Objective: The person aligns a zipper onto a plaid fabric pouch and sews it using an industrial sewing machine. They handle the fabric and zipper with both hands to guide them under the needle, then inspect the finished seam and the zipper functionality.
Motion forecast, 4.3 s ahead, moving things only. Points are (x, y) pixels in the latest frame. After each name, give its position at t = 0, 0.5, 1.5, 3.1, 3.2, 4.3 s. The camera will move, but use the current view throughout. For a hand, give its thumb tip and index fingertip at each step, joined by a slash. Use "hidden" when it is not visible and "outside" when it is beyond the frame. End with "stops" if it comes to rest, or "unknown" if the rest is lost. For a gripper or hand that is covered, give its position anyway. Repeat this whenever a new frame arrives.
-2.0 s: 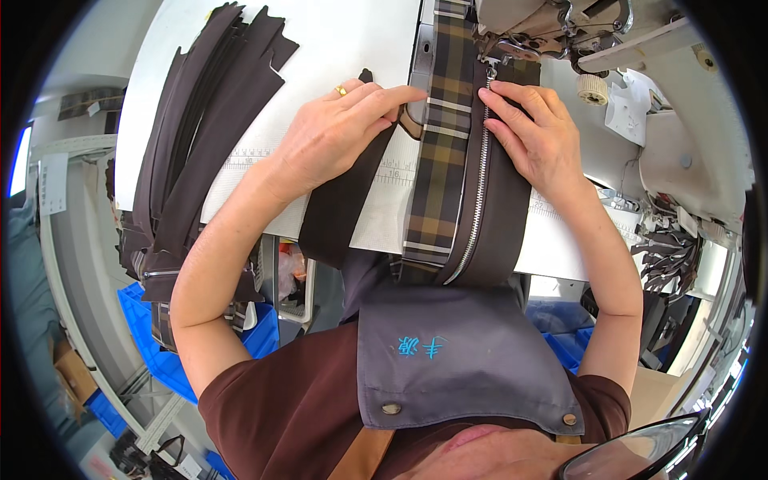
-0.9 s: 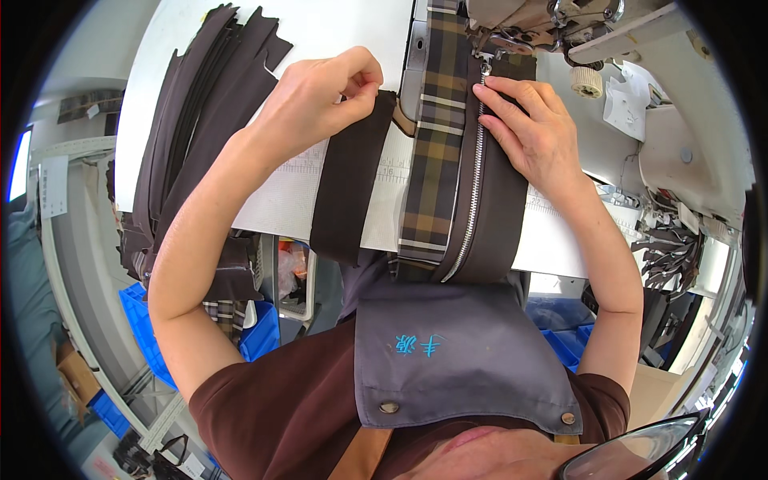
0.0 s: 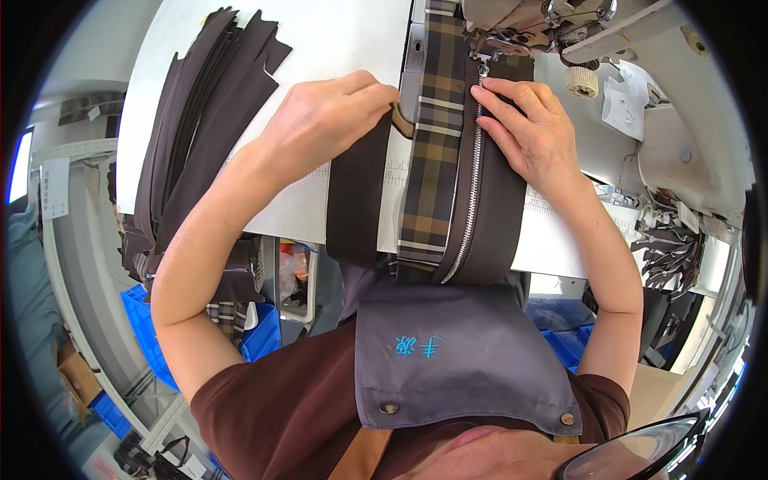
dark brown fabric strip: (359, 174) (362, 172) (418, 173) (413, 159) stops
left hand: (376, 105)/(379, 100) (351, 128)/(361, 116) (430, 121)/(466, 90) (432, 87)/(461, 72) (431, 86)/(460, 72) (430, 99)/(466, 79)

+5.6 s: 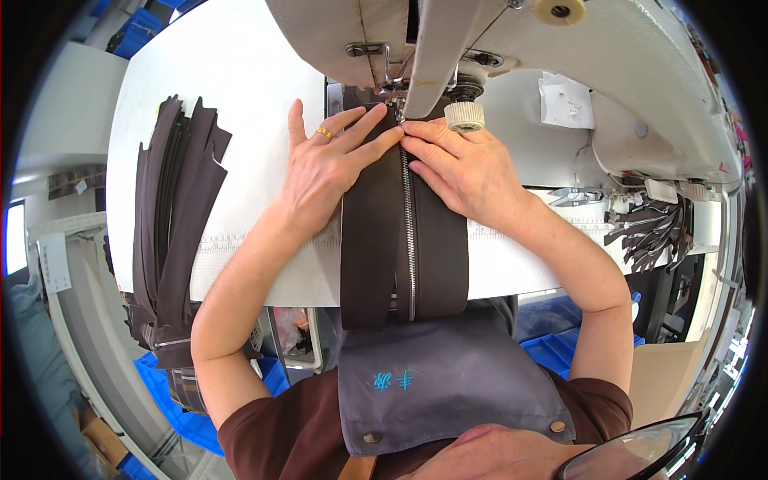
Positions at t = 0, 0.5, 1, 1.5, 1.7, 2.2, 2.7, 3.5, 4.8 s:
right hand: (419, 165)/(412, 142) (419, 167)/(416, 140) (418, 150)/(434, 101) (506, 152)/(505, 144) (437, 114)/(437, 106) (441, 116)/(442, 124) (535, 110)/(534, 125) unknown

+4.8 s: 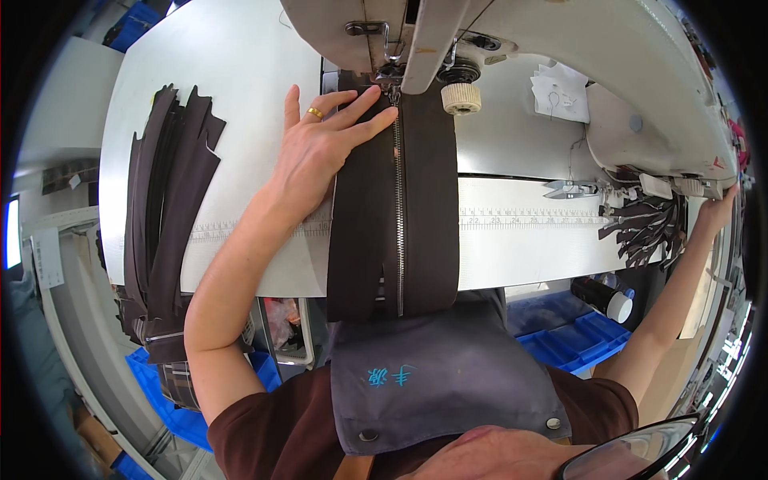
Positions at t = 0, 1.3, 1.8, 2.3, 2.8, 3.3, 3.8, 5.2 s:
left hand: (342, 139)/(390, 109) (356, 147)/(391, 119) (355, 151)/(391, 119) (350, 144)/(391, 114) (359, 142)/(388, 113) (355, 144)/(389, 116) (358, 150)/(389, 121) (349, 134)/(390, 112)
right hand: (733, 184)/(732, 177) (401, 105)/(404, 95) (402, 106)/(404, 95) (402, 104)/(407, 93) (475, 61)/(485, 66) (477, 61)/(490, 56) (400, 105)/(402, 96) (442, 124)/(405, 100)

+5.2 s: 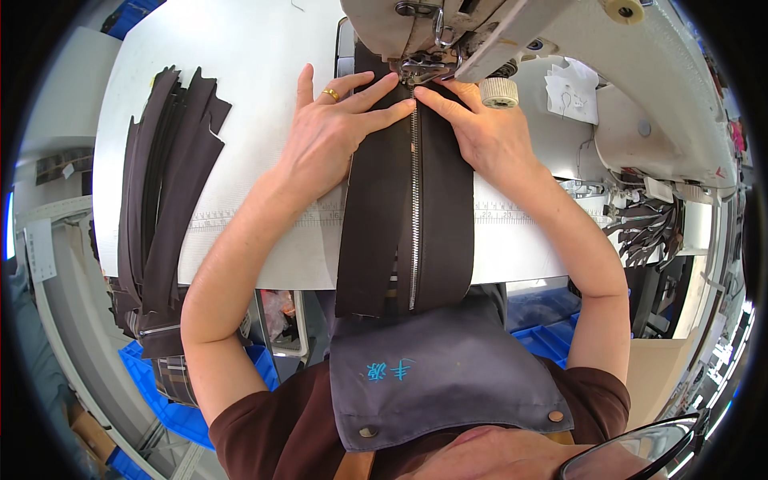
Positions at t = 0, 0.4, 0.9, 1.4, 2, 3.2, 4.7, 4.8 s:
plaid and brown zipper panel: (418, 180) (418, 183) (423, 195) (417, 191) (418, 191) (417, 193) (417, 180) (416, 176)
dark brown fabric strip: (377, 186) (377, 192) (364, 202) (367, 194) (366, 198) (382, 202) (383, 182) (382, 177)
left hand: (361, 122)/(404, 102) (390, 184)/(408, 153) (357, 250)/(382, 234) (354, 250)/(387, 236) (350, 254)/(392, 240) (379, 268)/(400, 241) (388, 135)/(403, 104) (388, 131)/(401, 100)
right hand: (455, 117)/(420, 91) (460, 150)/(450, 116) (466, 277)/(425, 266) (435, 160)/(428, 132) (432, 277)/(417, 247) (434, 281)/(422, 262) (433, 288)/(410, 261) (432, 284)/(410, 256)

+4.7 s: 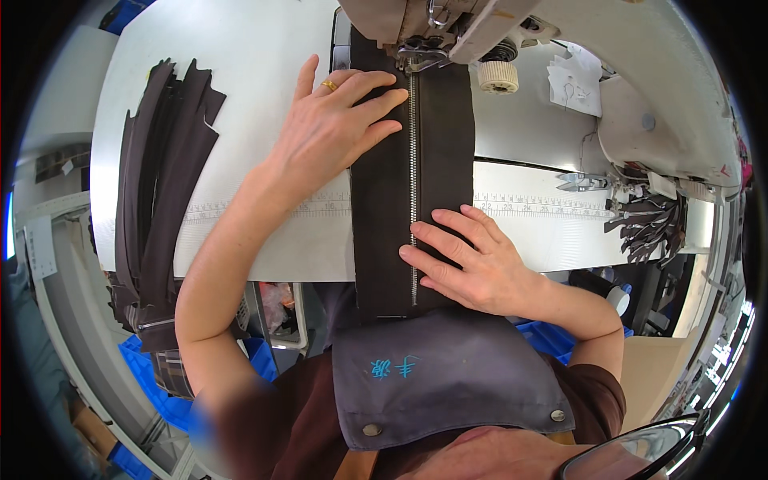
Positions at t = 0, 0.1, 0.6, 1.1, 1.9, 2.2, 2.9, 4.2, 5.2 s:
plaid and brown zipper panel: (415, 170) (415, 166) (415, 150) (414, 122) (413, 98) (412, 88) (408, 78) stops
dark brown fabric strip: (380, 172) (380, 167) (382, 153) (380, 127) (378, 96) (376, 74) (373, 56) hidden hidden
left hand: (386, 124)/(401, 93) (386, 120)/(400, 89) (392, 143)/(403, 104) (388, 132)/(401, 96) (386, 133)/(394, 97) (390, 135)/(401, 93) (382, 108)/(399, 89) (385, 75)/(388, 72) (388, 77)/(390, 74)
right hand: (431, 280)/(408, 253) (431, 277)/(408, 248) (428, 277)/(410, 247) (429, 257)/(408, 227) (442, 201)/(411, 178) (442, 172)/(410, 148) (444, 115)/(422, 95) (395, 198)/(400, 159) (383, 187)/(373, 123)

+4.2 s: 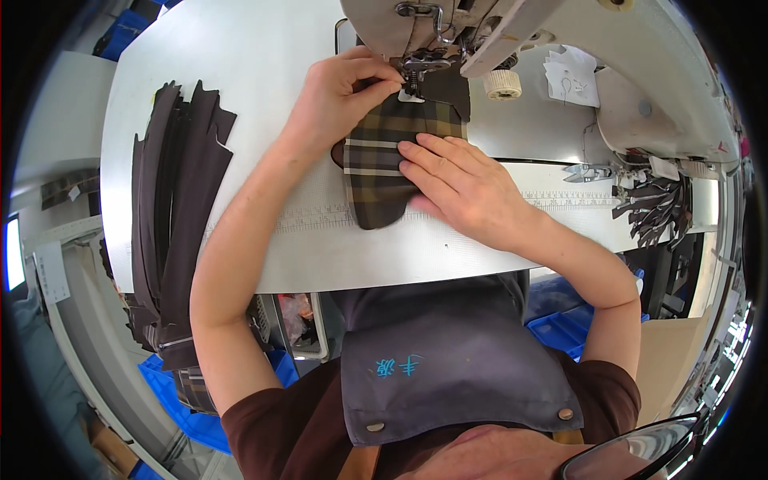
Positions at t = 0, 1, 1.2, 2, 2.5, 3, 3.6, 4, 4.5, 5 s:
plaid and brown zipper panel: (410, 90) (412, 89) (411, 87) (409, 81) (415, 77) (412, 76) (411, 81) (401, 77) (327, 87) (309, 198)
dark brown fabric strip: hidden hidden hidden hidden hidden hidden hidden (365, 72) (278, 101) (269, 216)
metal thread snips: (588, 174) (588, 174) (588, 174) (588, 174) (588, 174) (588, 174) (588, 174) (588, 174) (597, 138) (442, 201)
left hand: (390, 85)/(391, 81) (392, 87)/(394, 83) (387, 95)/(398, 86) (370, 95)/(396, 85) (375, 91)/(396, 84) (375, 92)/(394, 85) (372, 96)/(394, 90) (362, 83)/(371, 69) (377, 124)/(381, 118) (373, 284)/(369, 282)
right hand: (409, 203)/(411, 166) (397, 194)/(383, 132) (443, 132)/(415, 105) (452, 113)/(422, 90) (455, 109)/(434, 97) unknown

